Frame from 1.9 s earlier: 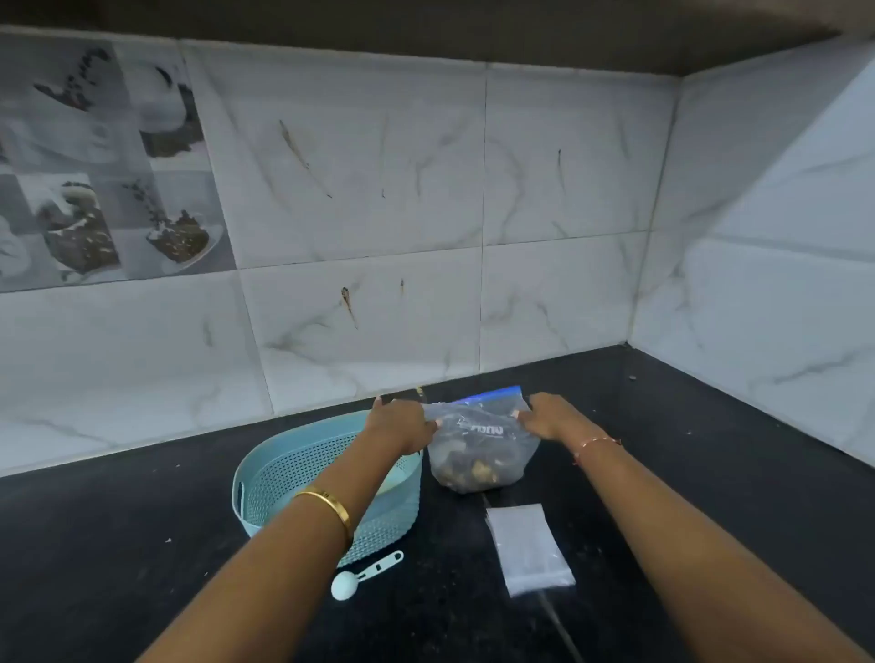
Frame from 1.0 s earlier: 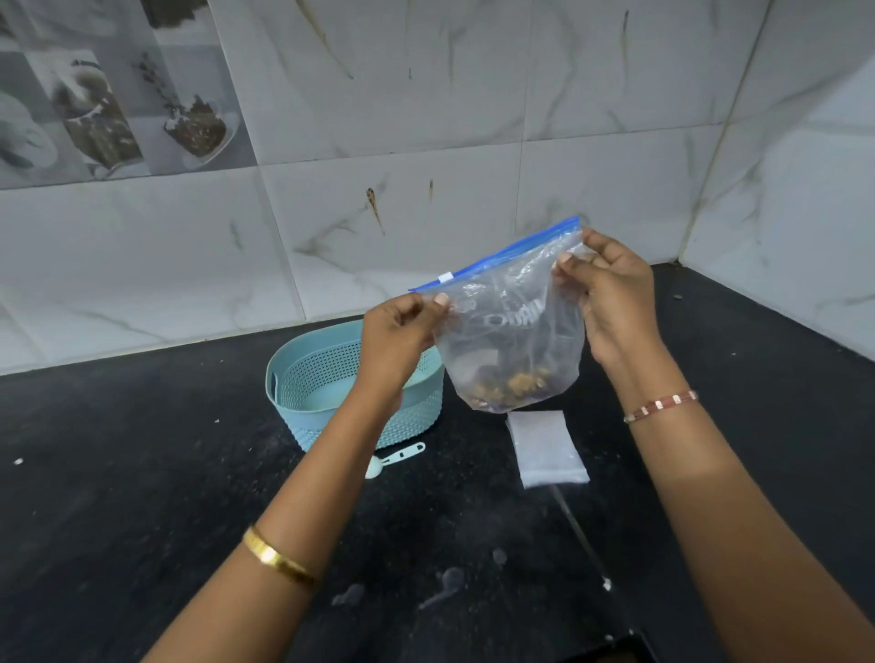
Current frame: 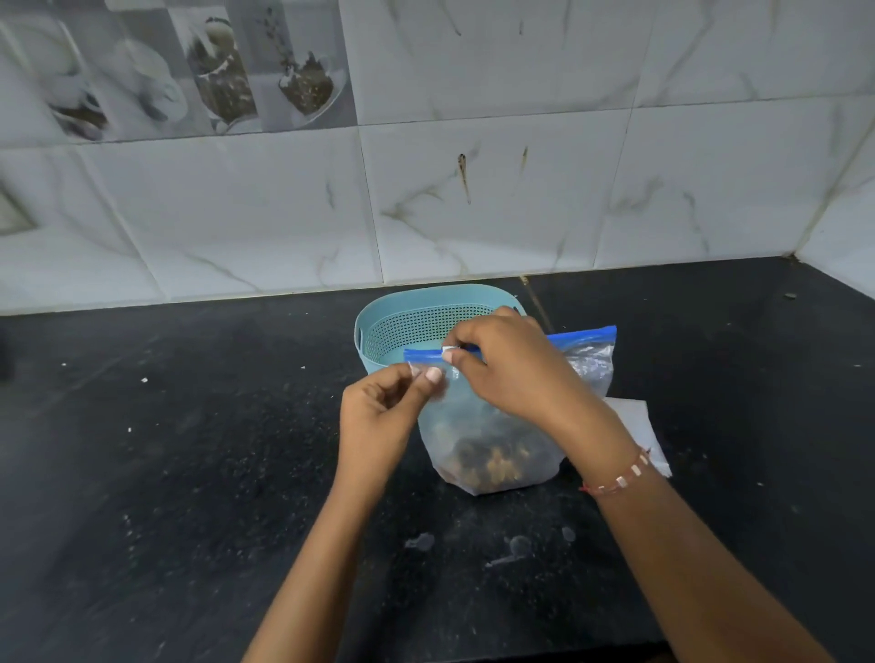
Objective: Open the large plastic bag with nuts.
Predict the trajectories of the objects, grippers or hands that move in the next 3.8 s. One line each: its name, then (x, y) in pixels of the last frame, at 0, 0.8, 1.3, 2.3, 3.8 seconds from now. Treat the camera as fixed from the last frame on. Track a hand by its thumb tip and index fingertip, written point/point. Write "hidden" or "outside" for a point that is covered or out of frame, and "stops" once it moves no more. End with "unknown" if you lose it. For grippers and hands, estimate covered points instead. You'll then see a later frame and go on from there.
large zip bag of nuts with blue seal: (500, 421) (490, 408) (481, 414) (493, 413) (481, 438)
left hand: (434, 372)/(445, 368) (416, 374)/(429, 390) (478, 332)/(480, 373) (446, 350)/(461, 364) (450, 370)/(476, 394)
right hand: (444, 343)/(446, 345) (575, 324)/(570, 317) (532, 312)/(520, 298) (534, 373)/(528, 373) (506, 406)/(488, 397)

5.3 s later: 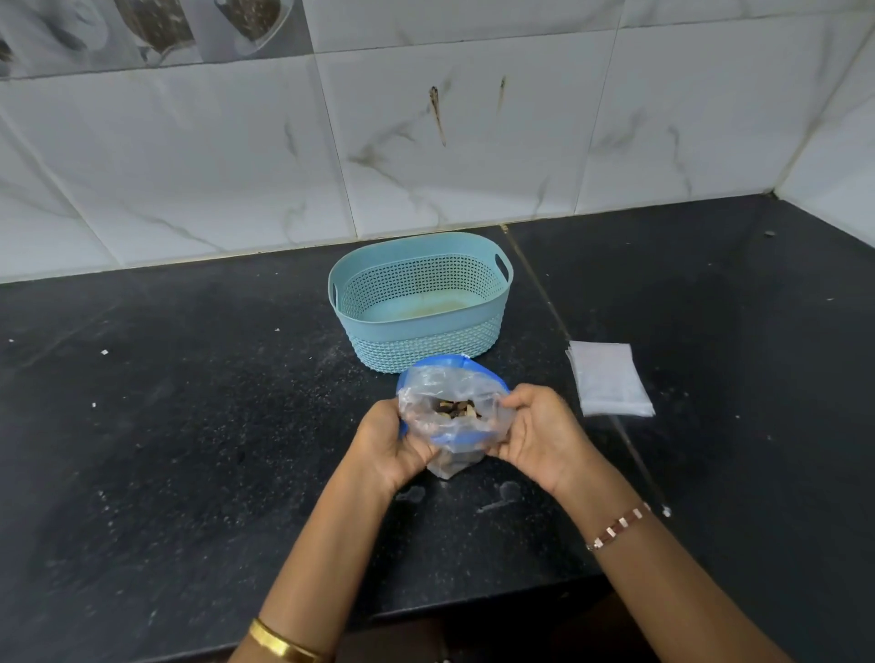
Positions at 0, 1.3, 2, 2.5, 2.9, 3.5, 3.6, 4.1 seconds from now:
large zip bag of nuts with blue seal: (454, 413) (445, 410) (452, 408) (461, 406) (466, 412) stops
left hand: (429, 404)/(458, 395) (449, 360)/(415, 404) (414, 371)/(448, 384) (423, 372)/(453, 390) (424, 385)/(431, 394) (444, 376)/(445, 375) (441, 374)/(443, 372) (437, 383)/(434, 423)
right hand: (494, 401)/(467, 396) (469, 378)/(478, 400) (495, 390)/(479, 389) (483, 367)/(478, 381) (499, 358)/(495, 371) (496, 442)/(486, 449) (495, 455)/(487, 462) (500, 397)/(500, 425)

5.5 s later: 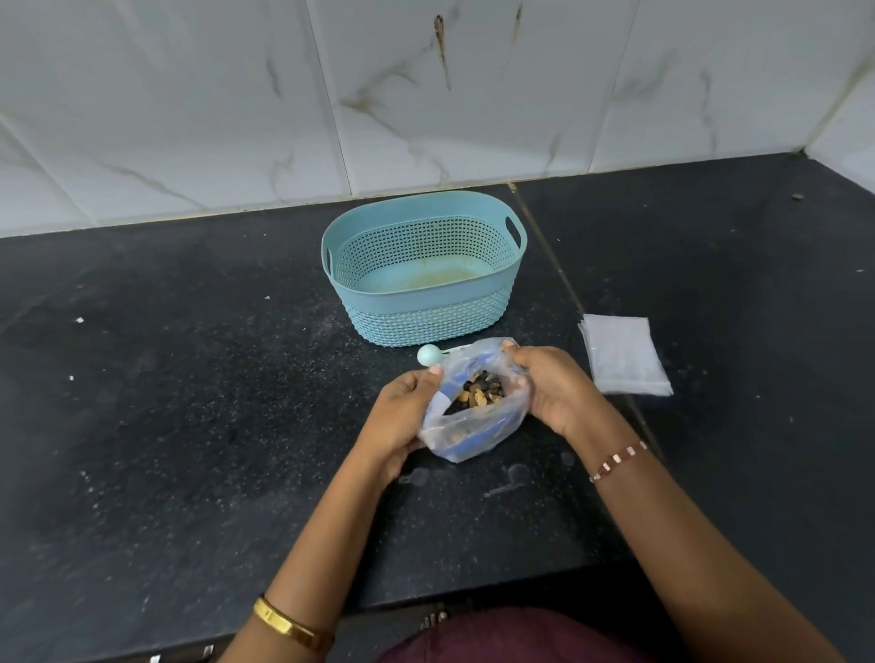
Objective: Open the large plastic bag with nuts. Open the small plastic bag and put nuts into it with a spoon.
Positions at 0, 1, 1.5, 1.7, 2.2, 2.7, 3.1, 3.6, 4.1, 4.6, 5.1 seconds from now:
stack of small clear plastic bags: (625, 354) (625, 354) (625, 354) (625, 354) (620, 351) (609, 339) (492, 298) (339, 402) (334, 410) (330, 399) (330, 399)
single small clear plastic bag: hidden hidden hidden hidden hidden hidden hidden hidden (340, 399) (328, 390) (347, 375)
left hand: (439, 368)/(450, 382) (459, 425)/(466, 364) (459, 422)/(464, 370) (476, 350)/(487, 335) (614, 371)/(595, 348) (603, 355)/(606, 343) (483, 315)/(491, 297) (327, 416)/(335, 403) (300, 402)/(298, 385) (297, 385)/(302, 399) (346, 396)/(355, 400)
right hand: (502, 346)/(493, 355) (489, 429)/(490, 436) (510, 399)/(507, 405) (565, 354)/(560, 355) (651, 355)/(658, 366) (635, 345)/(630, 349) (523, 297)/(517, 295) (367, 375)/(360, 356) (357, 426)/(355, 427) (350, 399)/(352, 407) (362, 390)/(371, 404)

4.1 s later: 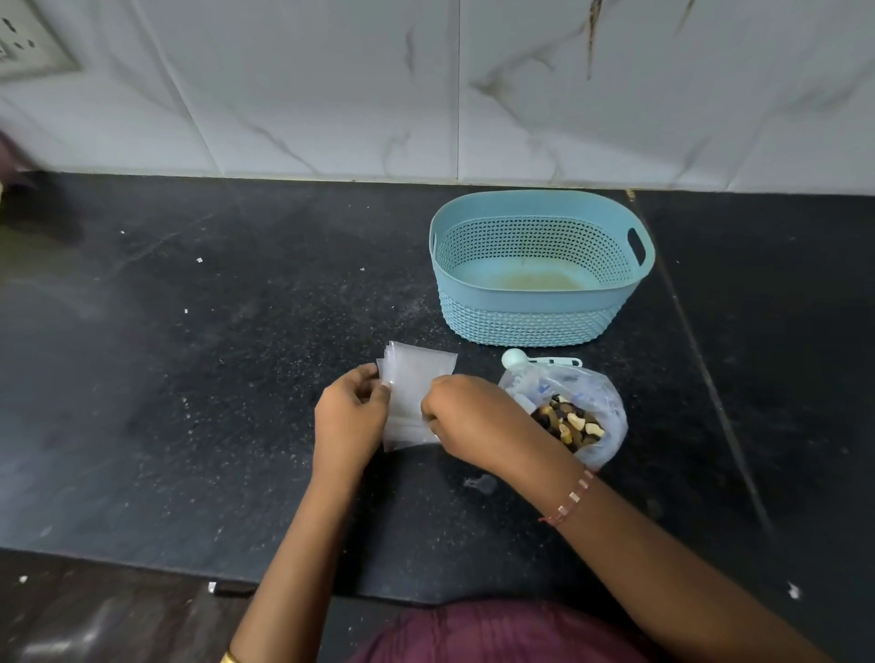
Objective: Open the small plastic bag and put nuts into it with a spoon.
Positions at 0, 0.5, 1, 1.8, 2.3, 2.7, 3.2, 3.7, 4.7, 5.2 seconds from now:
single small clear plastic bag: (420, 385) (415, 376) (440, 367) (468, 374) (483, 375) (475, 368) (475, 366) (482, 379) (486, 463) (507, 470)
light blue measuring spoon: (539, 361) (539, 361) (539, 361) (539, 361) (539, 361) (539, 361) (541, 360) (567, 366) (607, 415) (588, 415)
left hand: (382, 380)/(381, 362) (387, 365)/(390, 380) (435, 387)/(443, 394) (458, 381)/(451, 363) (513, 403)/(500, 330) (510, 389)/(497, 337) (508, 407)/(491, 335) (514, 423)/(498, 347) (518, 503)/(515, 447) (545, 504)/(531, 461)
right hand: (433, 417)/(428, 417) (434, 390)/(434, 398) (450, 385)/(460, 401) (504, 361)/(492, 358) (513, 347)/(513, 345) (548, 319)/(547, 326) (562, 375)/(555, 353) (587, 385)/(593, 381) (618, 412)/(611, 413) (620, 433)/(596, 429)

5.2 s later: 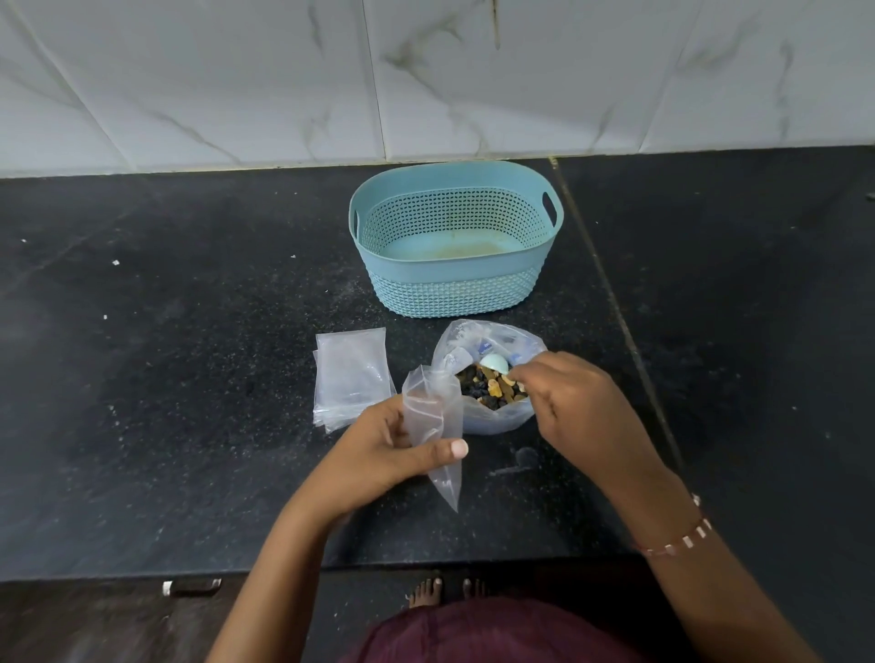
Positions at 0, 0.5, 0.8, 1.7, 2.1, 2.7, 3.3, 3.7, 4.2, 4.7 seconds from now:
single small clear plastic bag: (435, 429) (442, 410) (438, 398) (442, 374) (445, 371) (445, 363) (449, 365) (448, 366) (444, 377) (450, 379)
light blue measuring spoon: (511, 370) (512, 370) (511, 374) (509, 384) (511, 381) (527, 347) (466, 333) (467, 325) (532, 345) (513, 366)
left hand: (469, 454)/(459, 419) (461, 423)/(466, 403) (454, 406)/(465, 391) (454, 381)/(464, 363) (466, 383)/(469, 363) (473, 384)/(461, 354) (476, 379)/(463, 342) (475, 380)/(464, 340) (474, 390)/(464, 370) (471, 389)/(477, 369)
right hand: (540, 383)/(520, 383) (539, 417)/(530, 406) (527, 397)/(523, 390) (523, 378)/(510, 374) (530, 375)/(518, 373) (552, 347)/(540, 344) (497, 326)/(484, 329) (489, 327)/(476, 332) (548, 348)/(545, 342) (529, 392)/(526, 389)

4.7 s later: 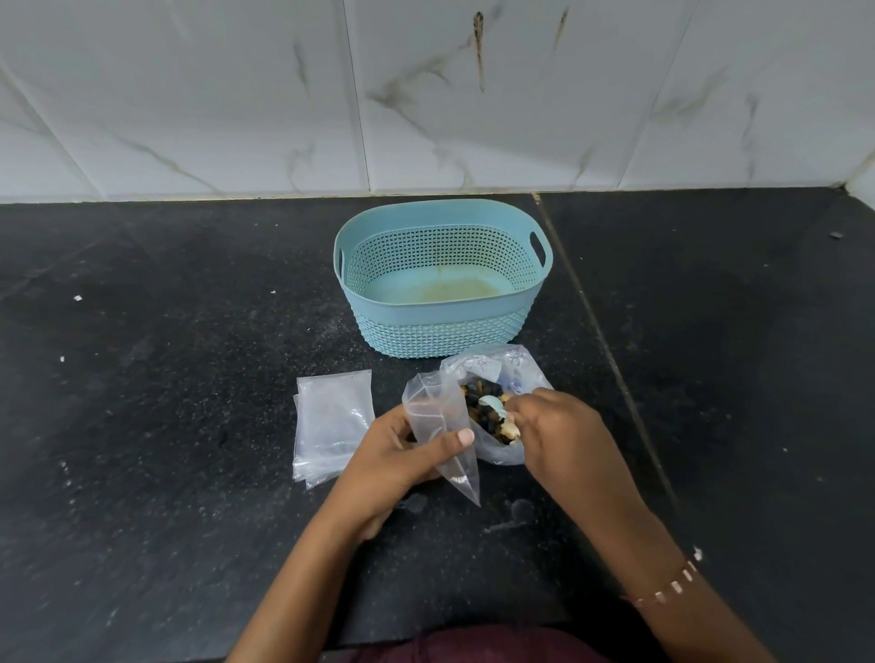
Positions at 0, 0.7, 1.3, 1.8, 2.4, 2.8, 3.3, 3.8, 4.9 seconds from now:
light blue measuring spoon: (506, 411) (505, 416) (511, 407) (517, 397) (466, 386) (499, 362) (504, 413) (518, 399) (511, 402)
left hand: (465, 443)/(469, 418) (463, 432)/(467, 407) (471, 439)/(466, 418) (473, 443)/(461, 415) (474, 436)/(463, 398) (471, 434)/(462, 401) (476, 437)/(468, 412) (479, 438)/(474, 416) (473, 428)/(479, 405)
right hand: (523, 439)/(521, 438) (517, 404)/(505, 399) (528, 403)/(511, 400) (543, 396)/(526, 393) (504, 387)/(485, 380) (540, 361)/(523, 353) (522, 433)/(513, 413) (537, 442)/(531, 421) (519, 399)/(506, 402)

